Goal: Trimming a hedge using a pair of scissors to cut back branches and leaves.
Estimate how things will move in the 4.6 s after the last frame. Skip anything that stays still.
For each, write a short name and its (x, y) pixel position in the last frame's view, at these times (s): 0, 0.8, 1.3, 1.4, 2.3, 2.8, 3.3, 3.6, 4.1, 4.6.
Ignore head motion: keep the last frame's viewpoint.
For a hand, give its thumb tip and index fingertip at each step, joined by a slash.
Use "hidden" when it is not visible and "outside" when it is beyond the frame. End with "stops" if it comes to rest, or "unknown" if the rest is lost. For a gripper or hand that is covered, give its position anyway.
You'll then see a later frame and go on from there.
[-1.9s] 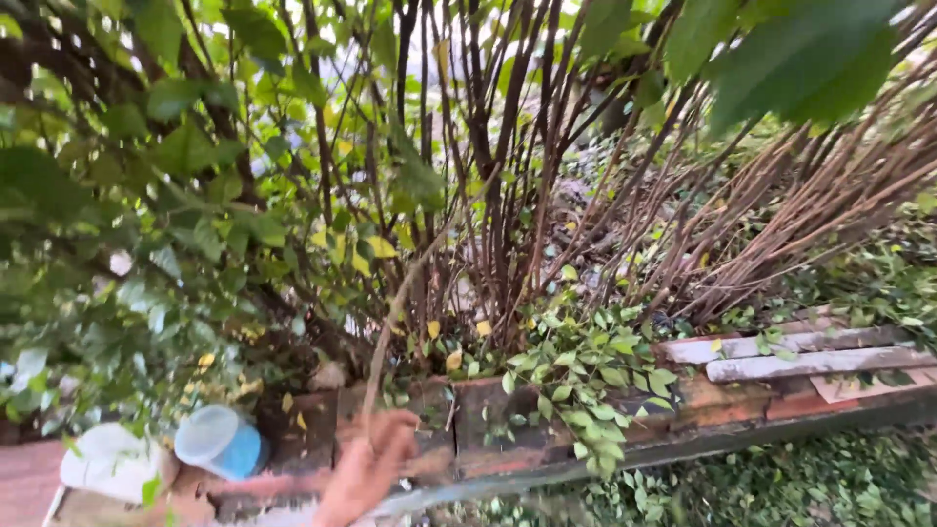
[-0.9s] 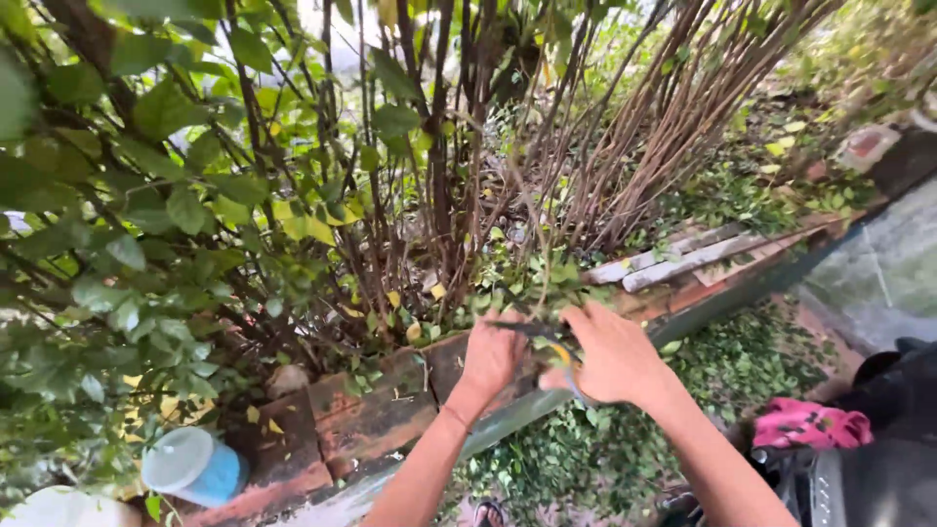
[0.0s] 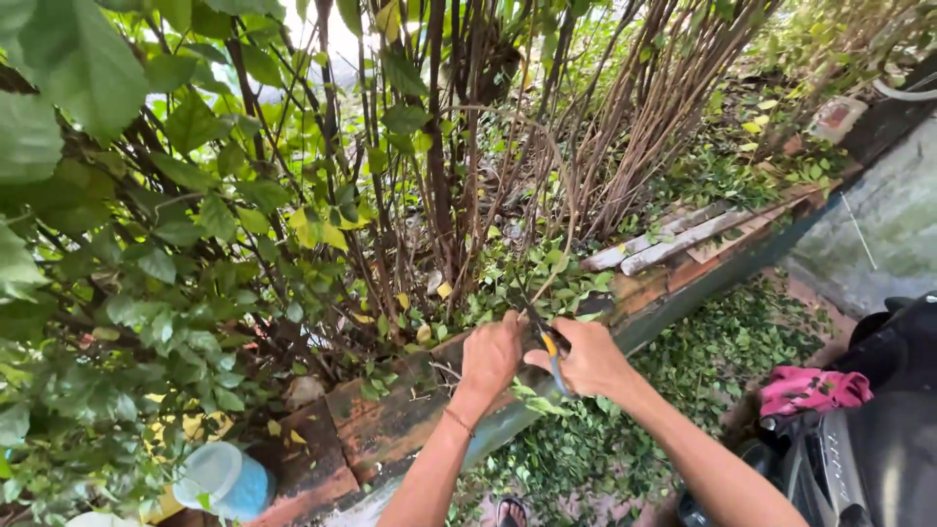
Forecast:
scissors with grey and orange handles: (546, 337) (554, 340) (576, 372) (584, 390) (511, 300) (471, 252) (423, 167) (430, 171) (436, 165) (432, 155)
thin straight branch: hidden hidden hidden hidden hidden (531, 4) (661, 151) (669, 153) hidden hidden
left hand: (521, 323)/(513, 328) (540, 344)/(532, 337) (535, 355)/(536, 330) (534, 355)/(539, 331) (557, 230)/(533, 189) (528, 46)/(535, 36) (583, 168)/(610, 147) (603, 171)/(625, 151) outside outside
right hand: (526, 363)/(560, 347) (527, 357)/(539, 350) (550, 372)/(560, 361) (561, 388)/(565, 381) unknown

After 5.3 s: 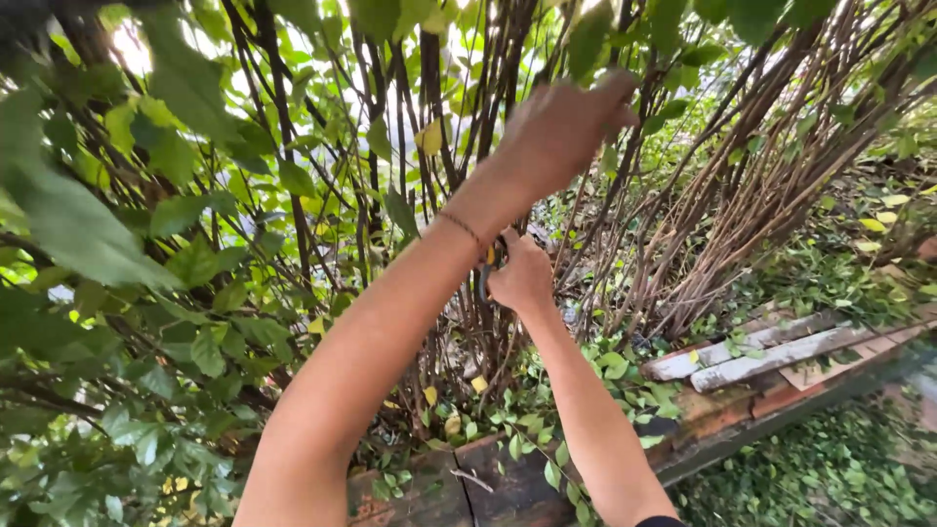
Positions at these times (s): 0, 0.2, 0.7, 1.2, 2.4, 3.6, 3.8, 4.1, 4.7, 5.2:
scissors with grey and orange handles: (489, 258) (493, 243) (487, 246) hidden (548, 411) (494, 288) (496, 301) (497, 294) (493, 271) (493, 277)
left hand: (614, 109)/(613, 90) (522, 34)/(531, 23) (585, 259)/(587, 244) (561, 193)/(577, 152) (544, 192)/(535, 192) (444, 239)/(443, 237) (444, 242)/(449, 233) (443, 243)/(450, 233) (444, 247)/(449, 240) (445, 254)/(454, 246)
right hand: (470, 253)/(500, 238) (466, 248)/(498, 238) (467, 253)/(503, 225) (471, 250)/(500, 238) (518, 421)/(530, 399) (520, 305)/(467, 305) (513, 328)/(474, 325) (510, 308)/(478, 315) (483, 286)/(473, 290) (487, 282)/(474, 292)

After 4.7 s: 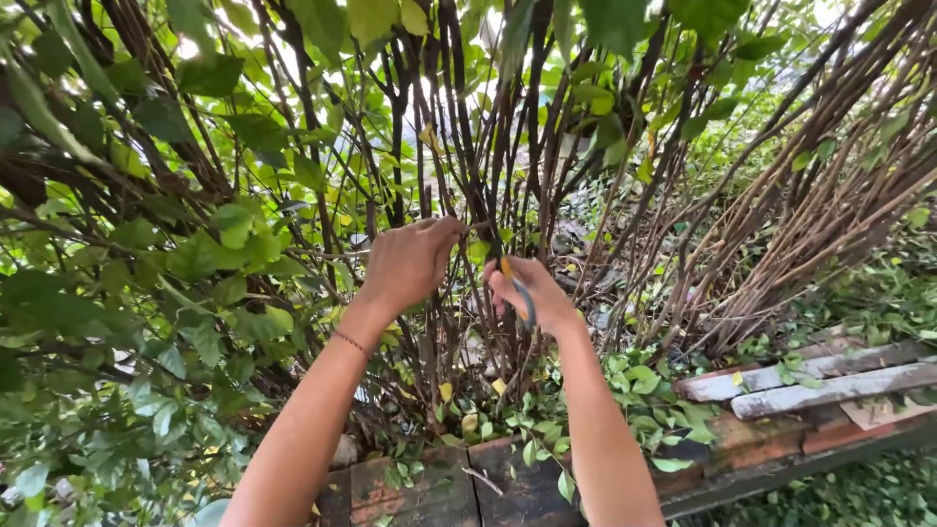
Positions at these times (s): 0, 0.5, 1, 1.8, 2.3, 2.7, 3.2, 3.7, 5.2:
scissors with grey and orange handles: (504, 263) (504, 269) (506, 267) (558, 399) (704, 359) (691, 351) (630, 420) (604, 409) (415, 358)
thin brown twig: (467, 228) (473, 232) (475, 237) (516, 319) hidden hidden hidden hidden hidden
green shoot with leaves: hidden hidden hidden hidden hidden hidden hidden (365, 204) (321, 356)
left hand: (453, 237)/(460, 231) (454, 244)/(464, 236) (458, 257)/(470, 244) (482, 337)/(491, 331) (554, 497)/(565, 502) (636, 497)/(642, 487) (507, 355)/(502, 333) (383, 268)/(362, 242) (291, 396)/(299, 368)
right hand: (492, 277)/(486, 281) (496, 273)/(486, 284) (499, 270)/(486, 280) (558, 439)/(535, 420) (787, 444)/(635, 330) (810, 411)/(629, 323) (592, 426)/(612, 403) (571, 418)/(596, 393) (408, 422)/(389, 360)

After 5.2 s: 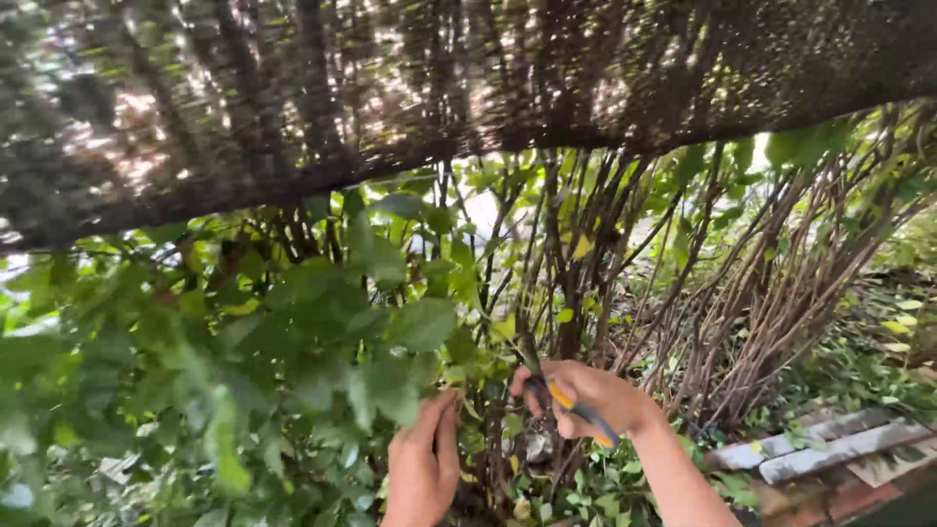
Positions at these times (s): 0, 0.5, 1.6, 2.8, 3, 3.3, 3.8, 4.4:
scissors with grey and orange handles: (545, 384) (513, 405) hidden (633, 209) (623, 209) (620, 213) (597, 265) (617, 238)
green shoot with leaves: (471, 384) (470, 426) hidden hidden hidden hidden hidden hidden
leafy green sprig: hidden hidden (802, 137) (828, 288) (814, 288) (813, 295) (918, 329) (867, 381)
left hand: (447, 418)/(455, 394) (430, 460)/(440, 441) (737, 194)/(763, 126) (781, 254)/(795, 240) (765, 260)/(780, 251) (761, 269)/(774, 259) (819, 348)/(851, 332) (808, 352)/(820, 301)
right hand: (549, 433)/(517, 390) (500, 446)/(510, 417) (615, 270)/(652, 264) (600, 209)/(651, 197) (594, 205)/(623, 203) (596, 209)/(620, 215) (573, 265)/(588, 255) (599, 235)/(597, 244)

